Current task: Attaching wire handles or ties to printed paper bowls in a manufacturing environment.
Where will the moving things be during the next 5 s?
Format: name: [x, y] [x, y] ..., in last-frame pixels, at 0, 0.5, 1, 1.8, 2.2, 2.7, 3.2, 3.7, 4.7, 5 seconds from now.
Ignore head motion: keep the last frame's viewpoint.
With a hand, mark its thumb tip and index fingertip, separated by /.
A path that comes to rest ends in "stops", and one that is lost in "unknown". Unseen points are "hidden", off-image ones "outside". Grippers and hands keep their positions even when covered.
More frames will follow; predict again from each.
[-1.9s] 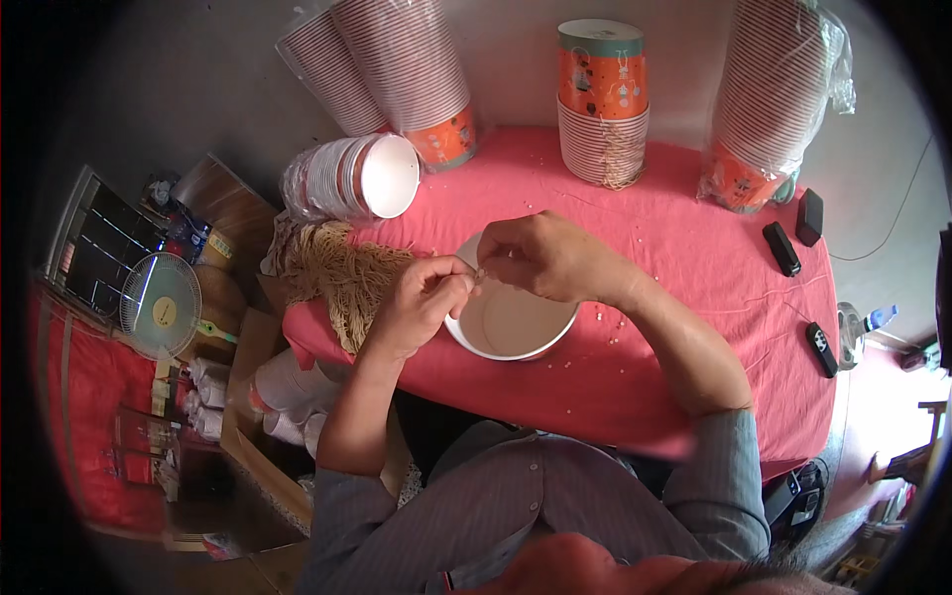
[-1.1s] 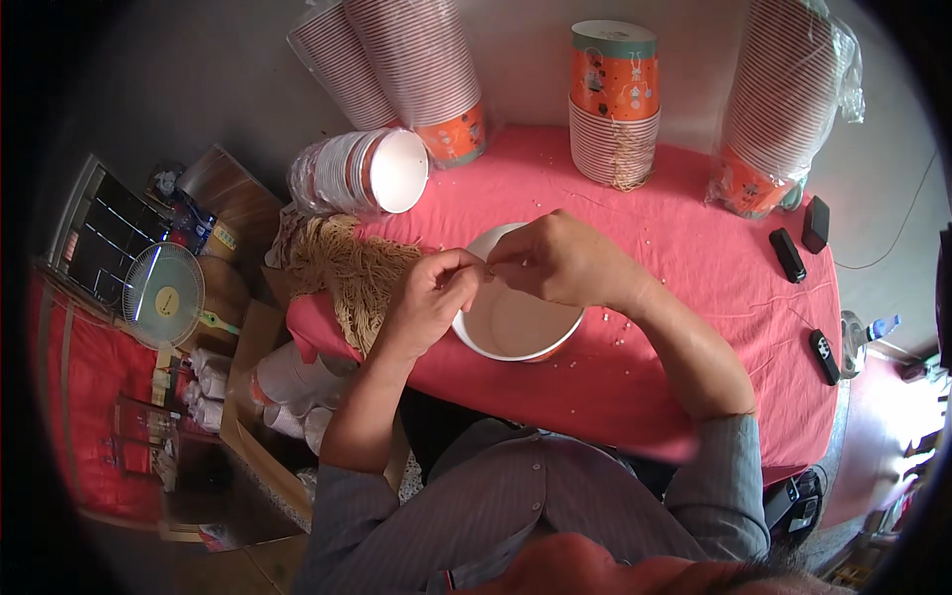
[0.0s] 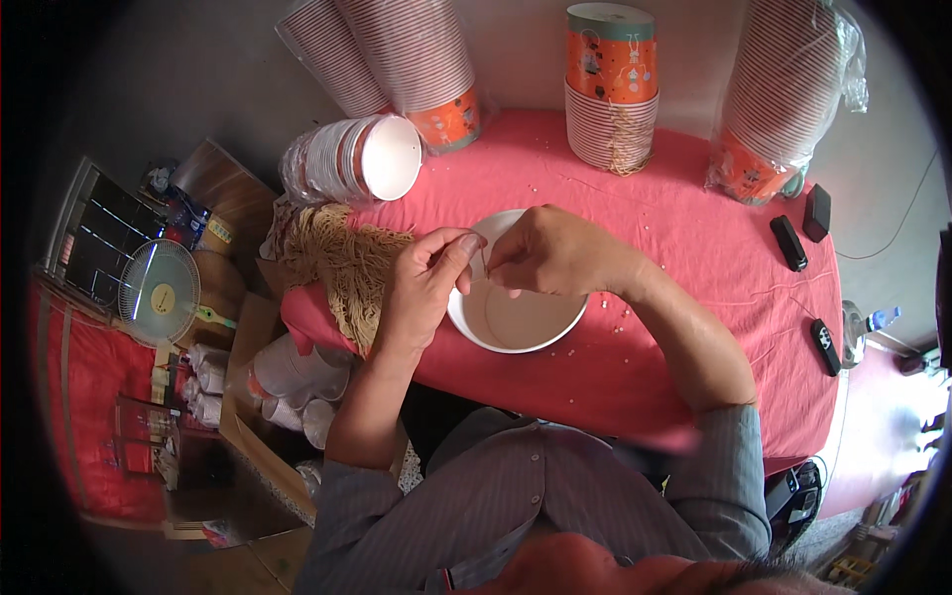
orange printed paper bowl: [516, 300] [516, 300] [522, 295] [527, 277] [528, 278] [525, 271] [521, 276] [526, 298] stops
tan twine string: [485, 262] [481, 264] [478, 251] [483, 243] [489, 240] [486, 232] [466, 255] [464, 256] [466, 257] [466, 267]
left hand: [474, 242]/[485, 246] [466, 232]/[477, 235] [440, 247]/[451, 252] [491, 258]/[476, 234] [499, 246]/[488, 228] [466, 241]/[467, 231] [441, 254]/[445, 248] [455, 267]/[456, 257] [453, 267]/[457, 263] [459, 282]/[469, 269]
right hand: [507, 279]/[502, 278] [509, 286]/[497, 283] [517, 257]/[525, 259] [497, 244]/[488, 253] [497, 235]/[482, 234] [505, 233]/[490, 227] [509, 225]/[503, 191] [485, 251]/[481, 250] [479, 236]/[476, 248] [484, 241]/[475, 251]

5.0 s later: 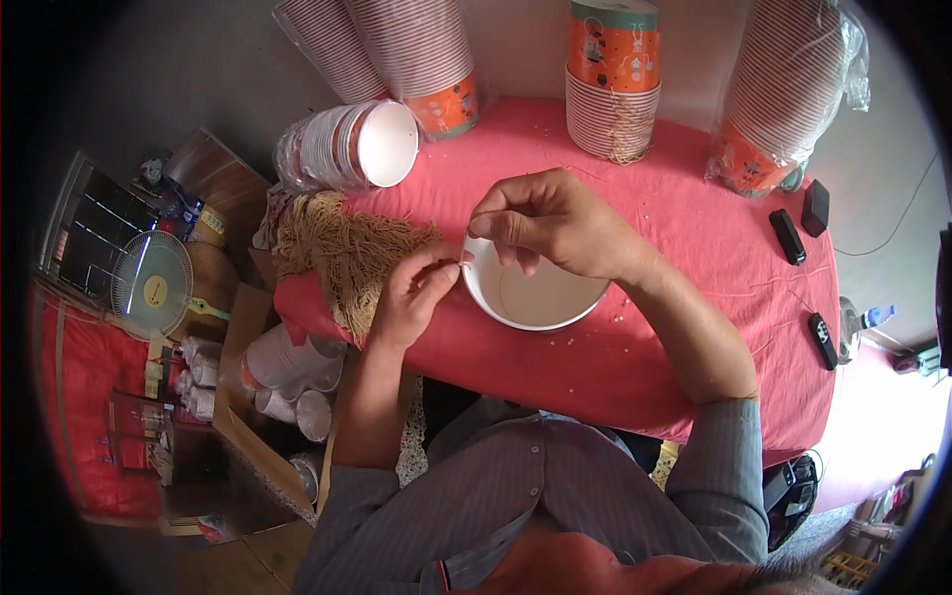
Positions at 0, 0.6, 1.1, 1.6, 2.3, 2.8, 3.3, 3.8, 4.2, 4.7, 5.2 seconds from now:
orange printed paper bowl: [533, 280] [472, 283] [443, 246] [473, 184] [624, 2] [615, 31] [613, 42] [627, 42] [612, 39] stops
orange printed paper bowl: [384, 143] [384, 143] [384, 143] [384, 143] [384, 143] [384, 143] [384, 143] [384, 143] [384, 143] [382, 137] [408, 152]
tan twine string: [464, 253] [462, 243] [452, 179] hidden hidden hidden hidden hidden hidden hidden hidden
left hand: [456, 269]/[467, 256] [399, 244]/[395, 236] [391, 209]/[399, 203] [403, 226]/[407, 213] [444, 315]/[440, 300] [446, 315]/[442, 301] [446, 316]/[441, 300] [389, 288]/[386, 273] [371, 182]/[353, 171] [355, 178]/[354, 163] [359, 175]/[357, 162]
right hand: [483, 226]/[474, 236] [535, 264]/[536, 254] [503, 279]/[483, 188] [528, 168]/[521, 146] outside outside/[641, 19] [635, 10]/[632, 37] [650, 8]/[658, 32] [423, 172]/[422, 166] [375, 183]/[380, 180] [432, 187]/[441, 178]

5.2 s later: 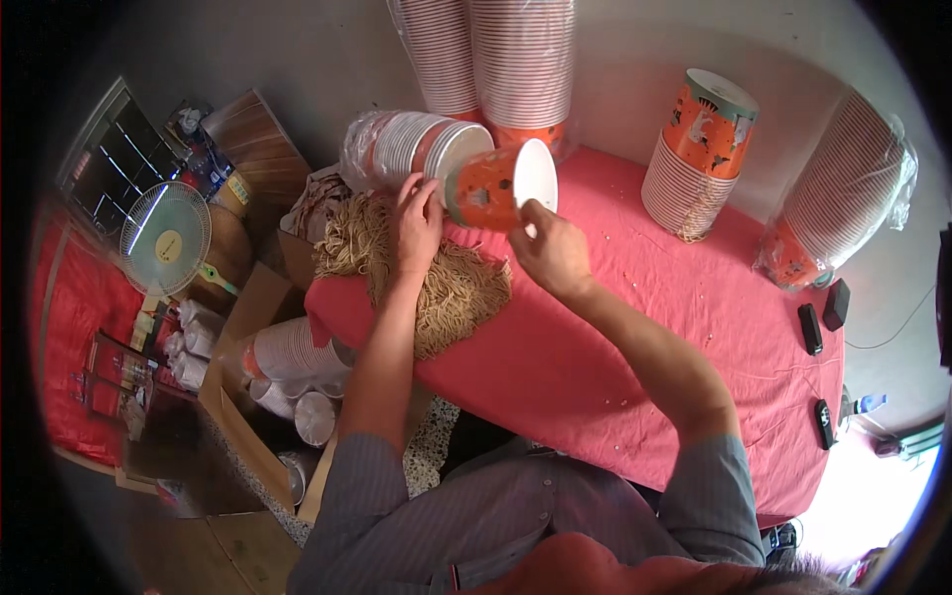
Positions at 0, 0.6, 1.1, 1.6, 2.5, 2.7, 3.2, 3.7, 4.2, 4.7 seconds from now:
orange printed paper bowl: [503, 186] [602, 231] [615, 228] [613, 263] [609, 267] [603, 262] [636, 297] [636, 297] [636, 297] [589, 266]
short stack of paper bowls in plastic sleeve: [409, 153] [410, 161] [433, 167] [479, 176] stops
tan twine string: hidden hidden hidden hidden hidden hidden [586, 334] [681, 268] [695, 248] [704, 327]
left hand: [435, 193]/[436, 179] [334, 136]/[330, 143] [361, 137]/[371, 139] [397, 185]/[395, 181] [453, 287]/[457, 282] [449, 274]/[450, 268] [569, 333]/[576, 316] [654, 276]/[669, 255] [679, 252]/[694, 212] [555, 286]/[557, 276]
right hand: [517, 227]/[527, 220] [620, 288]/[619, 282] [647, 281]/[648, 280] [627, 318]/[631, 318] [625, 316]/[627, 307] [630, 306]/[629, 302] [617, 328]/[603, 273] [693, 281]/[665, 225] [710, 254]/[690, 254] [652, 234]/[643, 236]

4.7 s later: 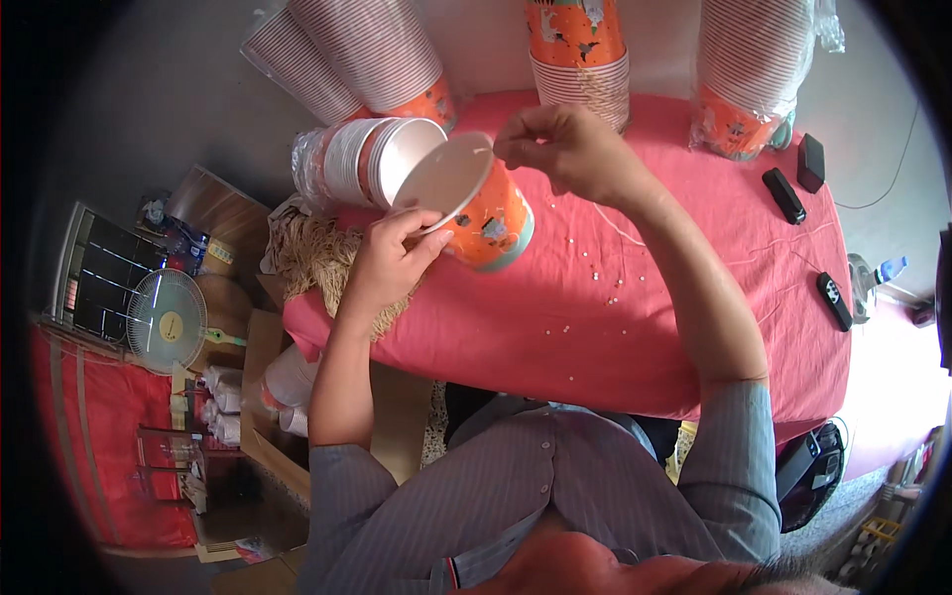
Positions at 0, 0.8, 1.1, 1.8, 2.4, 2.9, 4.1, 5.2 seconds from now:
orange printed paper bowl: [469, 204] [487, 254] [486, 256] [480, 250] [452, 231] [423, 217] [412, 231] [432, 233]
tan twine string: [610, 223] [674, 250] [675, 251] [671, 247] [450, 212] [450, 209] [467, 226] [447, 193]
left hand: [444, 235]/[446, 224] [444, 236]/[448, 232] [448, 243]/[453, 242] [445, 242]/[438, 233] [436, 241]/[431, 239] [443, 242]/[429, 238] [478, 247]/[463, 253] [432, 189]/[430, 179]
right hand: [503, 149]/[501, 154] [476, 182]/[473, 186] [475, 183]/[471, 186] [475, 175]/[474, 167] [473, 216]/[469, 208] [477, 220]/[470, 210] [479, 216]/[485, 218] [467, 203]/[471, 193]

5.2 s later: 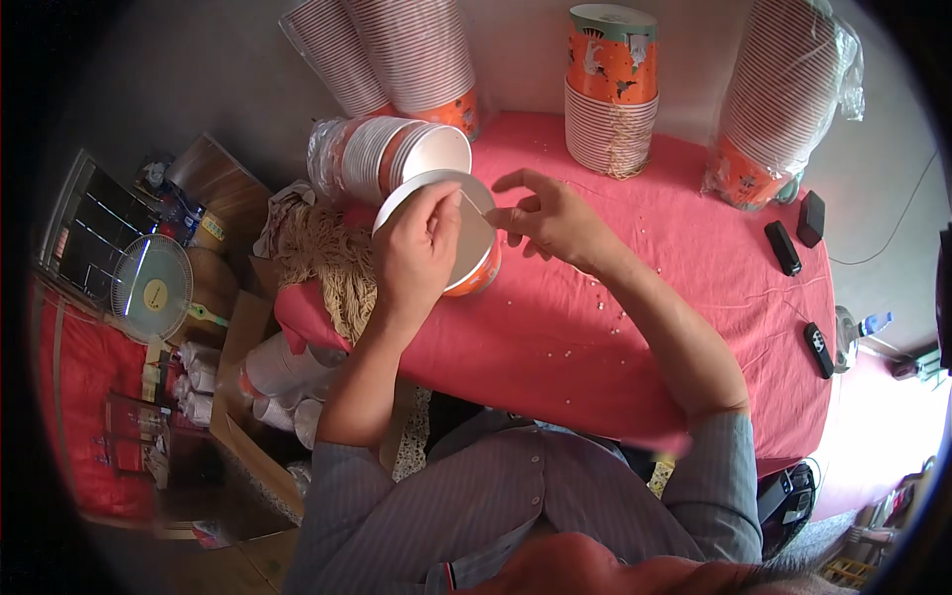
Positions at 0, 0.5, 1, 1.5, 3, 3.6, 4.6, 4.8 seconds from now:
tan twine string: [474, 205] [504, 213] [529, 173] [539, 188] [527, 192] [519, 228] [506, 215] [502, 215]
left hand: [463, 200]/[462, 190] [486, 198]/[501, 185] [497, 182]/[504, 195] [520, 200]/[518, 209] [508, 196]/[511, 204] [503, 202]/[507, 214] [498, 210]/[502, 226] [494, 207]/[499, 225]
right hand: [492, 218]/[495, 209] [504, 181]/[496, 203] [538, 183]/[527, 169] [550, 156]/[539, 153] [554, 188]/[551, 182] [549, 226]/[550, 221] [518, 221]/[511, 211] [519, 224]/[514, 218]

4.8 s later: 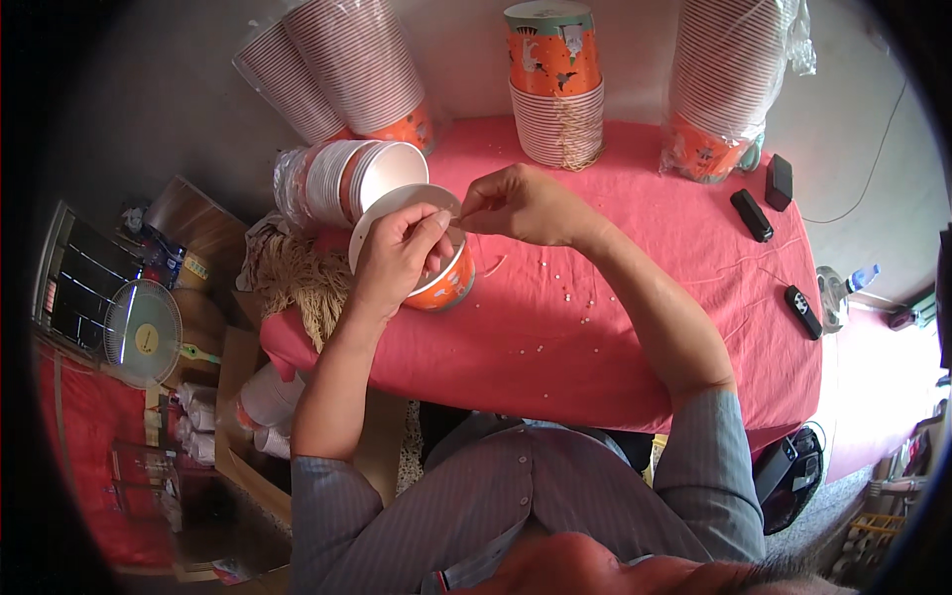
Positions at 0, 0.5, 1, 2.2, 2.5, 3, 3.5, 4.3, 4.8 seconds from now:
left hand: [445, 215]/[453, 232] [443, 222]/[446, 246] [451, 233]/[450, 248] [450, 224]/[464, 237] [447, 219]/[455, 235] [441, 214]/[453, 221] [445, 213]/[462, 211] [447, 215]/[463, 213] [440, 214]/[451, 218]
right hand: [472, 228]/[467, 224] [481, 219]/[474, 213] [477, 224]/[469, 220] [475, 222]/[462, 217] [477, 220]/[466, 217] [477, 227]/[467, 226] [480, 227]/[474, 233] [470, 222]/[468, 229] [483, 221]/[486, 226]

